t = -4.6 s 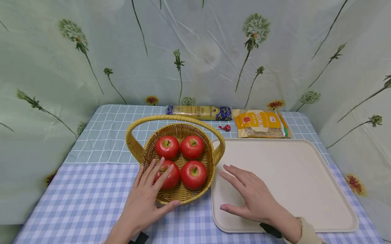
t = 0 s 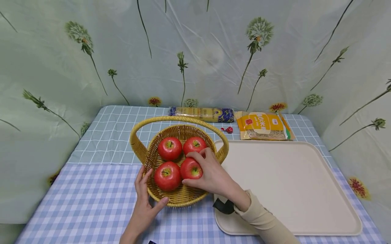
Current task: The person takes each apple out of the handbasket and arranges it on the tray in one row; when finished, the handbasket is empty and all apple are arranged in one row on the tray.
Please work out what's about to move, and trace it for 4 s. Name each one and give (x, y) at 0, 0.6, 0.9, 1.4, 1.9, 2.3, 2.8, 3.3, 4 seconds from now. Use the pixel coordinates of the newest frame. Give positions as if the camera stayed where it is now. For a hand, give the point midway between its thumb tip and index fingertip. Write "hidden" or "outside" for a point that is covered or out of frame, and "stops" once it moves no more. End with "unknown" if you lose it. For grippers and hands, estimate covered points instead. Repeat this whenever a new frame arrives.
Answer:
red apple: (192, 169) (193, 168) (196, 170) (201, 175) (219, 176) (237, 173) (244, 170) (244, 168) (241, 171)
right hand: (183, 170) (186, 166) (187, 168) (196, 174) (214, 174) (234, 171) (242, 165) (241, 163) (237, 167)

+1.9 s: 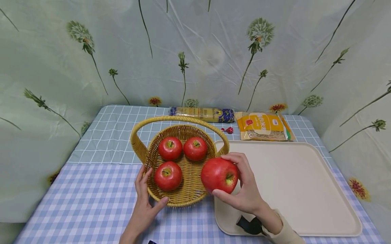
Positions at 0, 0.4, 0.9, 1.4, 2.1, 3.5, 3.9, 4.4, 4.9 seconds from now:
red apple: (219, 176) (238, 174) (244, 170) (244, 169) (241, 172) stops
right hand: (215, 175) (235, 171) (242, 165) (241, 163) (237, 168) stops

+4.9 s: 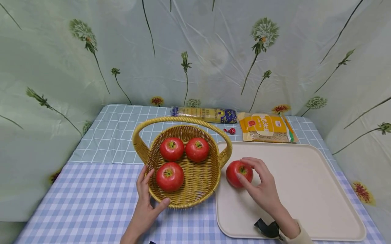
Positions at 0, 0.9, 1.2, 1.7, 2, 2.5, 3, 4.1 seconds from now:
right hand: (238, 169) (201, 172) (188, 167) (171, 173) (171, 176) (167, 175) (165, 177) (166, 180)

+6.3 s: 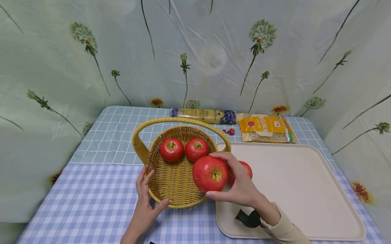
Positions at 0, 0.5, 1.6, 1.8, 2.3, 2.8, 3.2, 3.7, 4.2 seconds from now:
red apple: (210, 174) (232, 173) (266, 161) (267, 161) (269, 165) (267, 169) (266, 171) stops
right hand: (207, 176) (231, 172) (266, 158) (268, 158) (270, 162) (269, 165) (266, 168) stops

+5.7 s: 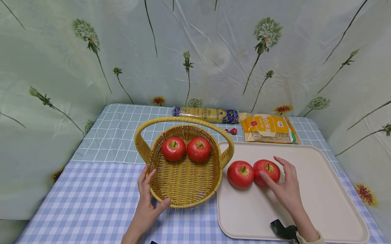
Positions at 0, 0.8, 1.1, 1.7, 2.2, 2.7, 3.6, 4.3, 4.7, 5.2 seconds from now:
right hand: (267, 166) (244, 168) (224, 170) (186, 153) (185, 143) (189, 145) (192, 148) (190, 147) (189, 148) (187, 148)

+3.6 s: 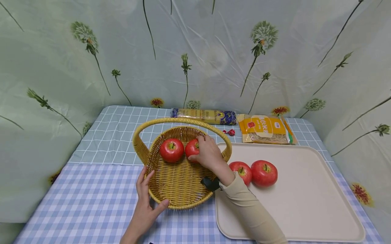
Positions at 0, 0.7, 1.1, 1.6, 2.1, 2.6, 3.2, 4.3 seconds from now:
red apple: (196, 150) (196, 151) (195, 151) (193, 150) (192, 148) (192, 155) (195, 167) (238, 173)
right hand: (190, 149) (188, 148) (187, 149) (185, 149) (183, 147) (183, 154) (187, 167) (233, 169)

